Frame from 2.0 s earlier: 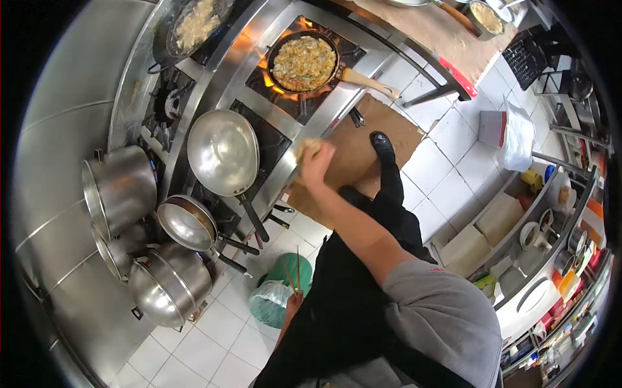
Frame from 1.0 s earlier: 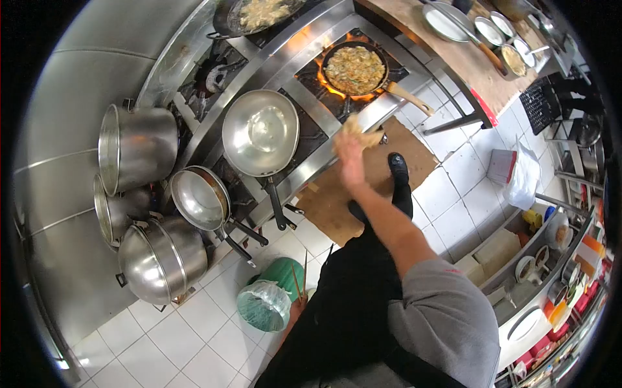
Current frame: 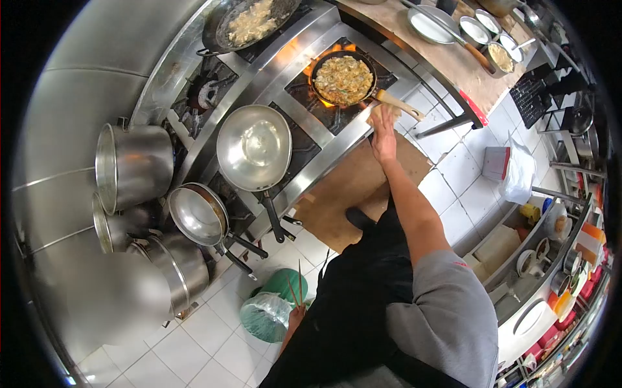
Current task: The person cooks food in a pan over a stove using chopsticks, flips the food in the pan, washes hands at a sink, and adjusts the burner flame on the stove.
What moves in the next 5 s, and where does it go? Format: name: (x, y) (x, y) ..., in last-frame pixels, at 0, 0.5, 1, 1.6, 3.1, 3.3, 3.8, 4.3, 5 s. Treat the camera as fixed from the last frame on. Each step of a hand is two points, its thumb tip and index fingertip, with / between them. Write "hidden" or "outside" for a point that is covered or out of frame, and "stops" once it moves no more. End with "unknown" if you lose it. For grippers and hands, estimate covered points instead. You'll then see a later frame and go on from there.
tan cleaning cloth: (383, 113) (309, 230) (487, 107) (483, 89) stops
black frying pan with wooden handle: (344, 80) (344, 80) (344, 80) (342, 78) (420, 90) (446, 68) (402, 41) (381, 99) (370, 113)
golden vegetable pancake: (343, 81) (343, 81) (343, 81) (341, 79) (417, 91) (442, 70) (403, 43) (380, 101) (369, 114)
long wooden chopstick: (294, 296) (303, 270) (323, 246) (351, 240) (329, 267) (328, 267) (349, 264) (368, 279) (350, 284)
long wooden chopstick: (300, 287) (311, 269) (332, 241) (359, 232) (330, 266) (331, 265) (354, 261) (370, 271) (354, 277)
left hand: (302, 304)/(307, 309) (309, 285)/(310, 291) (332, 251)/(332, 257) (366, 244)/(371, 254) (337, 274)/(341, 281) (335, 269)/(340, 275) (361, 262)/(363, 272) (380, 279)/(385, 286) (364, 286)/(367, 294)
right hand: (380, 130)/(375, 112) (325, 222)/(311, 219) (522, 100)/(509, 94) (391, 104)/(390, 112) (469, 143)/(469, 155) (497, 130)/(495, 143) (457, 105)/(453, 112) (429, 135)/(431, 143) (416, 142)/(416, 149)

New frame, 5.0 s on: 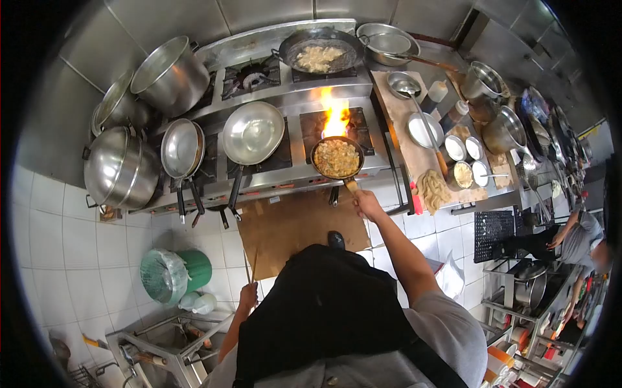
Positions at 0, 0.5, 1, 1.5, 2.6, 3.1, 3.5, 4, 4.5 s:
black frying pan with wooden handle: (337, 158) (355, 73) outside (323, 162) (336, 131) stops
golden vegetable pancake: (336, 159) (354, 74) outside (323, 163) (335, 132) stops
long wooden chopstick: (248, 275) (248, 262) (248, 268) (248, 273) (250, 237) (264, 148) (257, 180) (290, 160) (295, 151)
long wooden chopstick: (254, 271) (254, 260) (254, 264) (253, 269) (257, 240) (274, 138) (357, 181) (383, 153) (381, 138)
left hand: (257, 283)/(256, 291) (257, 268)/(255, 279) (268, 275)/(265, 277) (257, 282)/(256, 291) (257, 237)/(260, 243) (279, 152)/(283, 158) (258, 174)/(261, 176) (279, 173)/(278, 170) (294, 157)/(293, 150)
right hand: (355, 192)/(352, 198) (395, 116)/(395, 129) (405, 27)/(404, 40) (352, 193)/(354, 204) (358, 166)/(360, 167) (288, 183)/(286, 177) (355, 184)/(352, 184) (391, 161)/(387, 153) (373, 135)/(367, 131)

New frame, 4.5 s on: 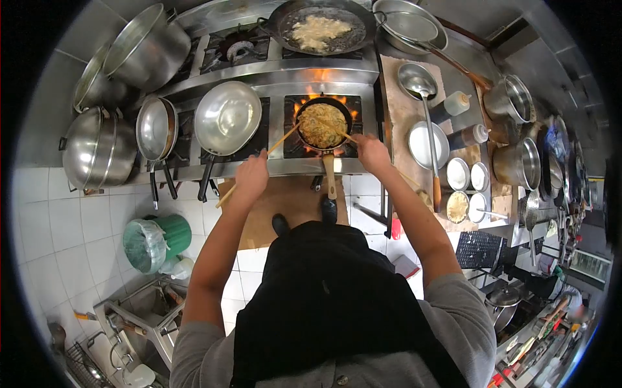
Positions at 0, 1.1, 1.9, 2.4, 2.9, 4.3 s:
long wooden chopstick: (264, 155) (266, 154) (260, 158) (259, 161) (259, 163) (272, 139)
long wooden chopstick: (371, 150) (379, 144) (375, 166) (390, 155) (392, 152) (388, 143)
left hand: (261, 164)/(262, 153) (265, 160)/(266, 153) (257, 163)/(260, 158) (258, 163)/(259, 164) (262, 164)/(263, 166) (273, 140)/(274, 139)
right hand: (361, 145)/(356, 138) (375, 141)/(370, 135) (368, 159)/(363, 156) (383, 153)/(376, 149) (385, 149)/(377, 145) (382, 139)/(376, 132)

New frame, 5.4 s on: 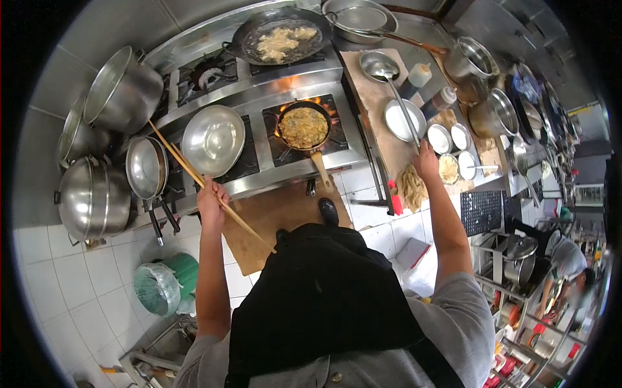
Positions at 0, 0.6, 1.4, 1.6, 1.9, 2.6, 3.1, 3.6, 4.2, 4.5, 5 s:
long wooden chopstick: (209, 188) (223, 195) (196, 220) (198, 215) (211, 212) (221, 210) (224, 208) (233, 198) (235, 204) (239, 204) (244, 213)
long wooden chopstick: (212, 187) (225, 193) (199, 218) (200, 213) (213, 211) (224, 210) (226, 207) (236, 198) (238, 204) (241, 204) (248, 213)
long steel ladle with wooden grip: (403, 109) (352, 64) (337, 71) (343, 72) (356, 105) (335, 146) (344, 129) (365, 138) (358, 145) (353, 138) (404, 110)
left hand: (207, 175)/(215, 189) (236, 200)/(247, 210) (209, 224)/(220, 232) (213, 223)/(222, 232) (222, 221)/(228, 230) (232, 225)/(234, 234) (235, 227)/(237, 235) (242, 219)/(242, 228) (242, 221)/(244, 230) (245, 225)/(245, 232) (253, 233)/(254, 240)
right hand: (417, 153)/(422, 139) (366, 91)/(365, 97) (354, 92)/(348, 94) (364, 95)/(355, 98) (391, 137)/(378, 139) (358, 181)/(358, 185) (367, 165)/(365, 167) (387, 182)/(382, 184) (386, 201)/(381, 195) (379, 209)/(382, 190) (412, 158)/(418, 145)

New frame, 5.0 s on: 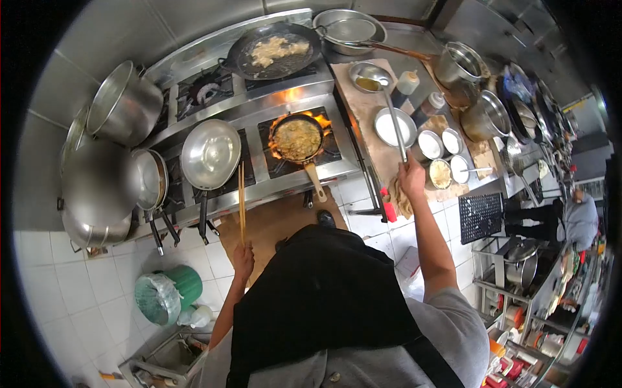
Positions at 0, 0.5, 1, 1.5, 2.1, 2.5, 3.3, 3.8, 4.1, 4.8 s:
long wooden chopstick: (241, 223) (239, 237) (221, 260) (210, 268) (209, 266) (199, 255) (203, 203) (166, 190) (165, 144) (169, 133)
long wooden chopstick: (244, 223) (242, 237) (223, 260) (213, 267) (211, 266) (202, 254) (205, 202) (168, 190) (168, 145) (171, 134)
steel wok pan with black handle: (210, 154) (210, 154) (210, 154) (210, 154) (210, 154) (210, 154) (209, 156) (185, 131) (190, 87) (195, 76)
left hand: (249, 242)/(251, 249) (250, 254)/(253, 261) (232, 273)/(236, 280) (219, 284)/(222, 291) (217, 282)/(220, 288) (209, 266)/(213, 271) (211, 214)/(214, 224) (177, 202)/(171, 202) (177, 140)/(178, 142) (177, 129)/(178, 129)
right hand: (402, 165)/(408, 151) (371, 163)/(373, 154) (318, 184)/(316, 187) (312, 190)/(310, 194) (324, 182)/(321, 185) (317, 233)/(318, 234) (325, 243)/(327, 242) (301, 257)/(303, 259) (299, 275)/(304, 279) (279, 308)/(283, 310)

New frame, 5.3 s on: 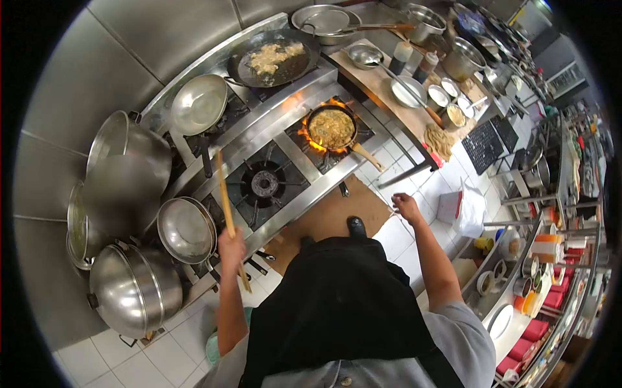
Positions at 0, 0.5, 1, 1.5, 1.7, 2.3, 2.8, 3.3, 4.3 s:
black frying pan with wooden handle: (331, 128) (330, 128) (336, 128) (338, 132) (337, 133) (338, 131) (335, 128) (336, 136) (313, 149)
golden vegetable pancake: (330, 129) (330, 129) (335, 130) (338, 133) (337, 134) (337, 132) (334, 129) (335, 138) (312, 149)
long wooden chopstick: (228, 221) (303, 240) (336, 264) (325, 293) (325, 301) (319, 301) (337, 279) (340, 280) (334, 301)
long wooden chopstick: (231, 220) (306, 239) (339, 262) (327, 291) (328, 299) (320, 300) (338, 277) (342, 278) (335, 300)
left hand: (239, 226)/(241, 232) (312, 246)/(314, 255) (347, 270)/(349, 278) (335, 297)/(339, 304) (333, 304)/(337, 311) (328, 305)/(332, 313) (346, 283)/(350, 291) (349, 285)/(353, 294) (344, 305)/(347, 313)
right hand: (393, 197)/(393, 196) (368, 164)/(367, 165) (379, 157)/(377, 161) (377, 166)/(373, 171) (377, 163)/(374, 168) (372, 169)/(368, 173) (364, 155)/(362, 162) (365, 159)/(367, 167) (340, 179)/(342, 189)

